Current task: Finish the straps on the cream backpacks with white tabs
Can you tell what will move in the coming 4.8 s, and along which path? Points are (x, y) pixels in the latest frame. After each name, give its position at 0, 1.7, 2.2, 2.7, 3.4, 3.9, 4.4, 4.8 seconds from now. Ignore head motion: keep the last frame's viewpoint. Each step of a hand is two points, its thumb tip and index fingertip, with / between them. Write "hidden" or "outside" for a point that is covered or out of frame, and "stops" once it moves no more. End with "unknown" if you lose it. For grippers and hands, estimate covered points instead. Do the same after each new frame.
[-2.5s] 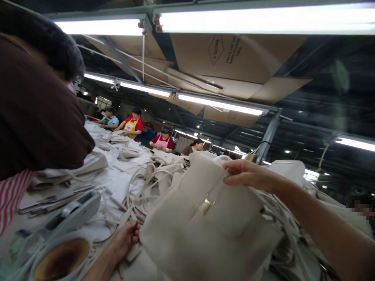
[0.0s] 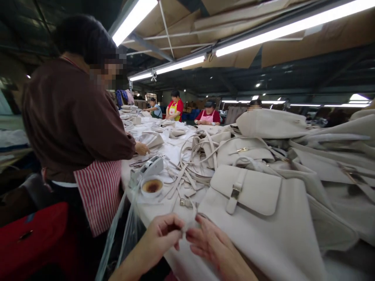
cream backpack with gold clasp: (261, 222) (278, 215) (298, 228) (288, 232) (275, 239) (267, 225) (265, 217) (261, 217)
left hand: (183, 239)/(185, 239) (265, 154)/(259, 161) unknown

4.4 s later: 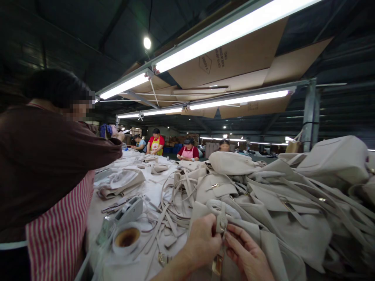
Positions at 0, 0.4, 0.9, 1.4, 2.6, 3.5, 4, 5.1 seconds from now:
cream backpack with gold clasp: (229, 250) (226, 250) (227, 262) (230, 271) (234, 277) outside (234, 279) outside
left hand: (217, 237)/(218, 236) (217, 243)/(215, 234) (223, 258)/(222, 244) (218, 240)/(214, 234) (218, 249)/(216, 261) (215, 246)/(216, 255) (223, 262)/(224, 259) (227, 230)/(224, 234)
right hand: (225, 232)/(225, 226) (218, 235)/(220, 228) (221, 236)/(223, 232) (225, 238)/(231, 243) (226, 243)/(233, 254) (220, 250)/(230, 267) (214, 259)/(215, 250) outside

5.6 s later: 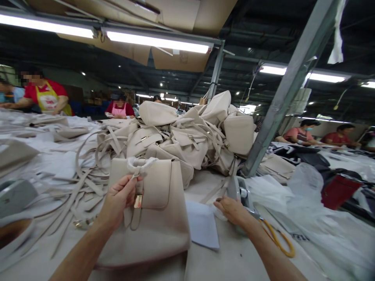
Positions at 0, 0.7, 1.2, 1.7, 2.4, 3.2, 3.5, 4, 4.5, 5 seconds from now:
cream backpack with gold clasp: (146, 212) (144, 211) (144, 213) (144, 213) (142, 214) (142, 214) (141, 213) (133, 208) (136, 205) (137, 203)
white wrapping sheet: (202, 224) (202, 224) (202, 224) (202, 224) (202, 224) (197, 221) (201, 203) (142, 211) (125, 218) (112, 213)
left hand: (138, 178)/(140, 181) (135, 180)/(140, 181) (134, 180)/(139, 181) (134, 180)/(139, 180) (133, 181)/(138, 181) (133, 182)/(138, 181) (133, 184)/(134, 192) (118, 200)/(121, 214) (116, 199)/(123, 210) (117, 204)/(124, 213)

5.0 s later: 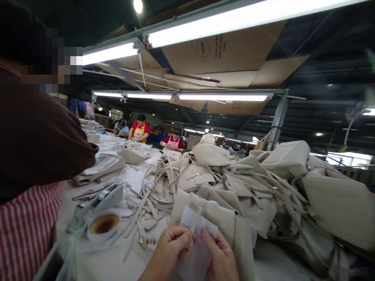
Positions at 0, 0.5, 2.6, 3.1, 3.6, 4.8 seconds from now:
cream backpack with gold clasp: (210, 242) (209, 243) (214, 247) (210, 242) (211, 243) (210, 254)
white wrapping sheet: (198, 240) (197, 242) (223, 250) (204, 246) (195, 249) (196, 254)
left hand: (196, 233)/(196, 246) (196, 234)/(193, 251) (213, 220)/(205, 231) (207, 217)/(211, 233) (204, 230)/(201, 234) (207, 231)/(201, 229)
right hand: (202, 229)/(198, 225) (195, 224)/(196, 216) unknown

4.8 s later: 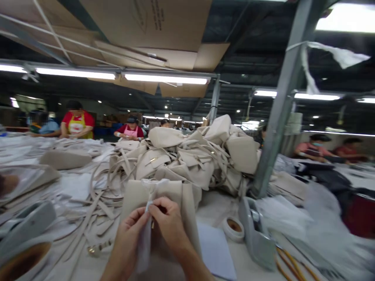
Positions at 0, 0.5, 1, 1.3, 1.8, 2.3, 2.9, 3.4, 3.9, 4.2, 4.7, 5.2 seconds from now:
cream backpack with gold clasp: (159, 230) (161, 226) (161, 228) (158, 230) (159, 225) (156, 225) (154, 224) (157, 223) (158, 217) (158, 220) stops
white wrapping sheet: (145, 238) (150, 232) (150, 233) (151, 228) (149, 228) (144, 242) (141, 242) (147, 238) (151, 229) (149, 237) stops
left hand: (155, 212)/(152, 212) (156, 211)/(153, 213) (157, 211)/(153, 212) (156, 211)/(155, 213) (152, 219)/(158, 219) (148, 214)/(151, 220) (150, 217)/(150, 216) (150, 219)/(145, 227) (149, 221)/(145, 231) (149, 222)/(145, 231) (148, 223)/(143, 231) (149, 221)/(145, 234)
right hand: (150, 207)/(147, 211) (265, 216)/(263, 225) (273, 236)/(275, 249) (269, 262)/outside (150, 211)/(158, 216) unknown

